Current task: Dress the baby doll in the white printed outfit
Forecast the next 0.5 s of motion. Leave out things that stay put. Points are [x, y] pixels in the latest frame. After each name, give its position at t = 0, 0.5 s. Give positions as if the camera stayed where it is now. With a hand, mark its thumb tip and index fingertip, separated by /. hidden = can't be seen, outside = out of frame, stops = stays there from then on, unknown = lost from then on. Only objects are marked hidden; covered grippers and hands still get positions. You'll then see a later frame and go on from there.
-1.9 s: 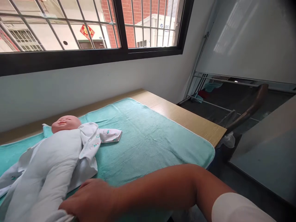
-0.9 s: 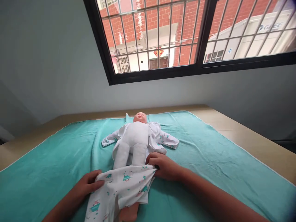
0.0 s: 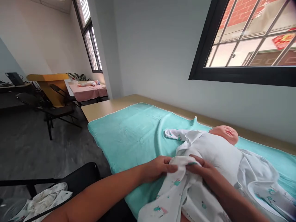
white printed baby pants: [178, 194] [184, 201]
left hand: [179, 170]/[180, 171] [176, 165]/[173, 160]
right hand: [186, 164]/[186, 166] [185, 189]/[179, 184]

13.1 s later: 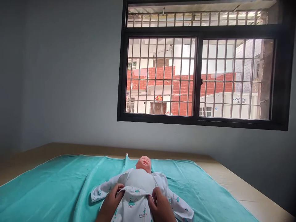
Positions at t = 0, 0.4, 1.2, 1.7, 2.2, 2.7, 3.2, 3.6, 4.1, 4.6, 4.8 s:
white printed baby pants: [132, 207] [131, 212] [139, 208] outside [141, 221] [139, 221] [139, 214] [140, 210] [142, 211] [144, 212] [145, 213]
baby doll: [140, 178] [140, 178] [140, 178] [140, 178] [140, 178] [140, 178] [142, 172] [143, 171] [143, 171] stops
right hand: [149, 196]/[152, 200] [148, 202]/[148, 187] [154, 184]/[152, 186] [155, 188]/[154, 173] [157, 179]/[155, 182] [157, 183]/[154, 180] [157, 199]/[159, 203] [153, 201]/[149, 196] unknown

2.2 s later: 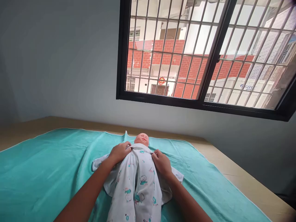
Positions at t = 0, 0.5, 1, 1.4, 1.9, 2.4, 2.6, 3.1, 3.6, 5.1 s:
white printed baby pants: [137, 184] [136, 184] [137, 180] [137, 178] [139, 178] [141, 179] [142, 180] [142, 179] [139, 179] [139, 198]
left hand: [130, 147]/[131, 147] [129, 151]/[131, 151] [129, 170]/[129, 164] [128, 165]/[129, 163] unknown
right hand: [154, 154]/[153, 156] [154, 157]/[152, 154] [153, 169]/[154, 172] [151, 172]/[147, 168] unknown

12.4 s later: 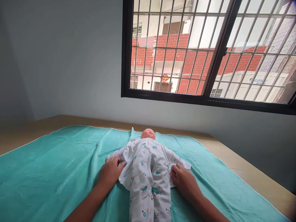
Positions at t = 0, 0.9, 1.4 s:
white printed baby pants: [150, 179] [150, 179] [149, 170]
white printed baby shirt: [126, 158] [120, 153] [125, 153]
left hand: [124, 162]/[121, 165] [128, 155]/[130, 154] [125, 155]/[126, 150]
right hand: [172, 171]/[173, 176] [153, 158]/[153, 162] [150, 138]/[152, 144]

